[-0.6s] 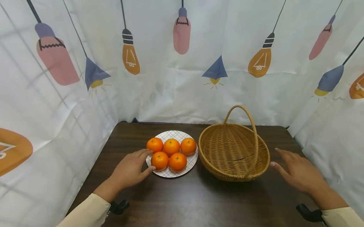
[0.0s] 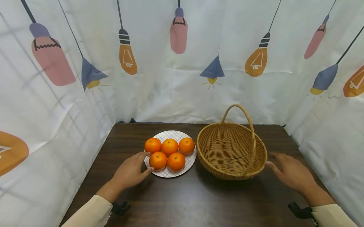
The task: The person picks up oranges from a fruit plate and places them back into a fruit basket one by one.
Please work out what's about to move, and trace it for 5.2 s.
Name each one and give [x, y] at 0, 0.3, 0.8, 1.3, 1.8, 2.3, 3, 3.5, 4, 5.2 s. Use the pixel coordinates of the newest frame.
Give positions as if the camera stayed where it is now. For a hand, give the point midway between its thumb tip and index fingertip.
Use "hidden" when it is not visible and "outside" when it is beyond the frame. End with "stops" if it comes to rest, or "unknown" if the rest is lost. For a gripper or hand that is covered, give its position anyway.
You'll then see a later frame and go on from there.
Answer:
orange: [158, 161] [158, 161] [158, 161] [158, 161] [158, 161] [157, 161] [162, 156] [169, 153] [175, 152] [191, 147]
left hand: [145, 163] [146, 163] [149, 163] [150, 162] [150, 163] [149, 163] [154, 157] [162, 155] [169, 153] [184, 148]

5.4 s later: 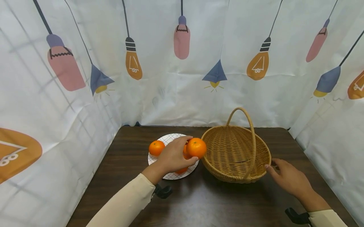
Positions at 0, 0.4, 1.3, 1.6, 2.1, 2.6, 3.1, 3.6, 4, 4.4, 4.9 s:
orange: [197, 148] [200, 147] [212, 150] [214, 152] [217, 155] [219, 159] [228, 159] stops
left hand: [190, 149] [194, 147] [205, 151] [208, 153] [212, 155] [213, 157] [211, 157] [206, 157] [187, 155] [178, 155] [171, 157]

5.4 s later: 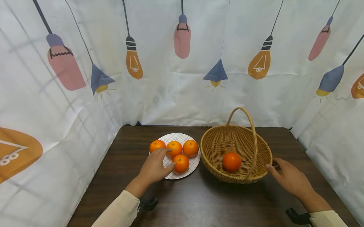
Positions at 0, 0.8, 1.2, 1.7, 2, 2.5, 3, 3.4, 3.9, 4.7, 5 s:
orange: [180, 163] [180, 163] [180, 164] [180, 164] [180, 164] [181, 165] [181, 163] [183, 159] [187, 154] [192, 149] [194, 148]
left hand: [167, 158] [170, 166] [171, 166] [172, 166] [172, 166] [173, 167] [174, 165] [175, 161] [179, 155] [185, 150] [187, 148]

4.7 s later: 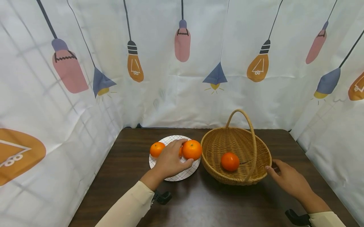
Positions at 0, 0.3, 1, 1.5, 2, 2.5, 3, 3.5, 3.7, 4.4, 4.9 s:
orange: [192, 150] [194, 149] [202, 149] [208, 148] [212, 150] [215, 154] [217, 157] [218, 165] [223, 158] stops
left hand: [185, 151] [187, 150] [195, 149] [201, 149] [205, 150] [208, 155] [211, 157] [211, 160] [210, 161] [207, 159] [190, 157]

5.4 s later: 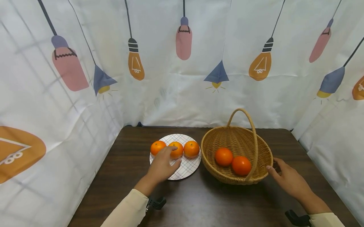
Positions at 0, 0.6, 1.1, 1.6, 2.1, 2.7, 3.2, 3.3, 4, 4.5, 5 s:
orange: [158, 148] [158, 148] [158, 148] [158, 148] [159, 149] [158, 148] [157, 148] [158, 148] [166, 144] [178, 146] [185, 148]
left hand: [173, 156] [161, 153] [154, 152] [150, 151] [150, 150] [150, 150] [150, 149] [150, 149] [158, 145] [171, 147] [179, 149]

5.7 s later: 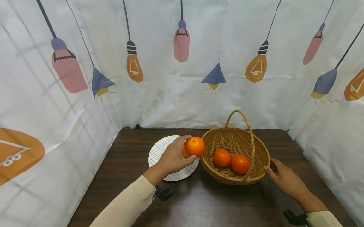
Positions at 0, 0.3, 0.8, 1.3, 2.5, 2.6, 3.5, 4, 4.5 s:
orange: [195, 147] [200, 147] [207, 149] [213, 154] [222, 160] stops
left hand: [189, 148] [194, 148] [201, 149] [208, 154] [207, 158] [206, 158] [186, 155] [172, 153] [167, 152]

